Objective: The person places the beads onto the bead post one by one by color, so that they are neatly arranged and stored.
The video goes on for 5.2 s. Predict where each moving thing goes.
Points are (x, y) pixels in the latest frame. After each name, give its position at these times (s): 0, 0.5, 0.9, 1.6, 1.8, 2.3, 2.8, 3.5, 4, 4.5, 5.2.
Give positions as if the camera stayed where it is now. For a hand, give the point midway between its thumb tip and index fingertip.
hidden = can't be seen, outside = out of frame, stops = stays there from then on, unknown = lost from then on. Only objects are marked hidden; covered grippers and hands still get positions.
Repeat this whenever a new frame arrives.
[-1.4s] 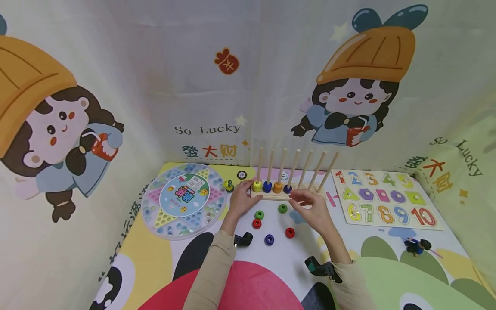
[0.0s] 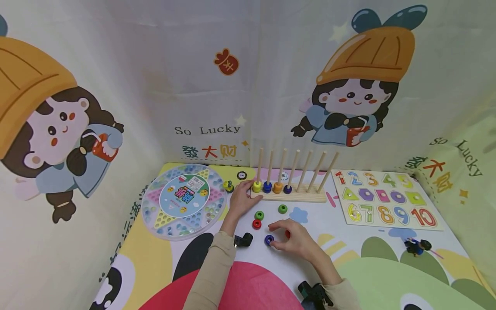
dark purple ring bead: (269, 240) (269, 239) (272, 232) (282, 215) (287, 207) (297, 175) (302, 150) (288, 187) stops
right hand: (269, 239) (269, 242) (271, 236) (282, 218) (287, 210) (298, 176) (303, 149) (299, 165) (289, 197) (283, 207) (288, 203)

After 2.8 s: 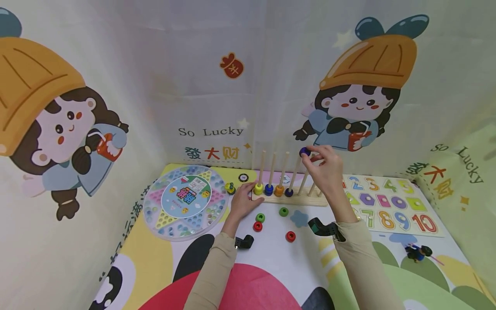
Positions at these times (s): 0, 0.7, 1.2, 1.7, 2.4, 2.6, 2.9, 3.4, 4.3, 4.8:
dark purple ring bead: (305, 153) (290, 189) stops
green ring bead: (284, 212) (284, 212) (284, 212) (284, 211) (290, 204) (294, 196) (301, 182) (316, 155) (299, 194) (299, 194)
right hand: (306, 152) (301, 168) (291, 200) (284, 210) (289, 206) (294, 197) (300, 182) (315, 154) (301, 168) (265, 209)

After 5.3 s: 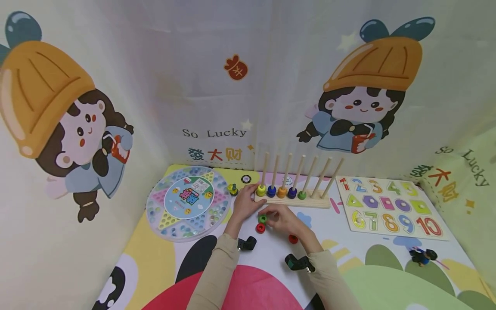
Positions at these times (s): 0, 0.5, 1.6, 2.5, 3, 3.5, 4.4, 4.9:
green ring bead: (263, 219) (265, 217) (301, 182) (307, 194) stops
red ring bead: (293, 239) (293, 239) (293, 239) (293, 239) (293, 239) (293, 239) (296, 231) (321, 192)
right hand: (263, 220) (265, 218) (301, 183) (320, 157) (314, 187) (299, 227) (296, 235) (322, 194)

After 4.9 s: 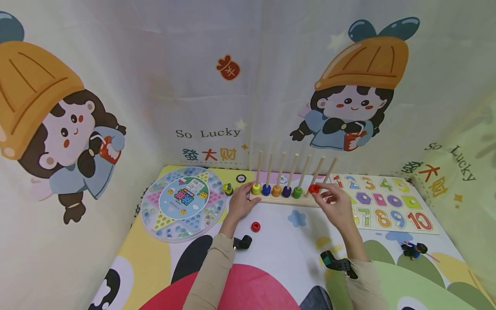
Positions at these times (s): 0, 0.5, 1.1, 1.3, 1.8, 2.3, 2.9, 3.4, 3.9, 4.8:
red ring bead: (314, 189) (325, 156) (308, 193) stops
red ring bead: (255, 226) (255, 226) (255, 226) (255, 226) (255, 226) (256, 226) (269, 216) (289, 202) (311, 180) (320, 162)
right hand: (316, 191) (329, 156) (328, 158) (320, 167) (267, 214) (254, 229) (267, 219) (288, 205) (311, 181) (326, 157)

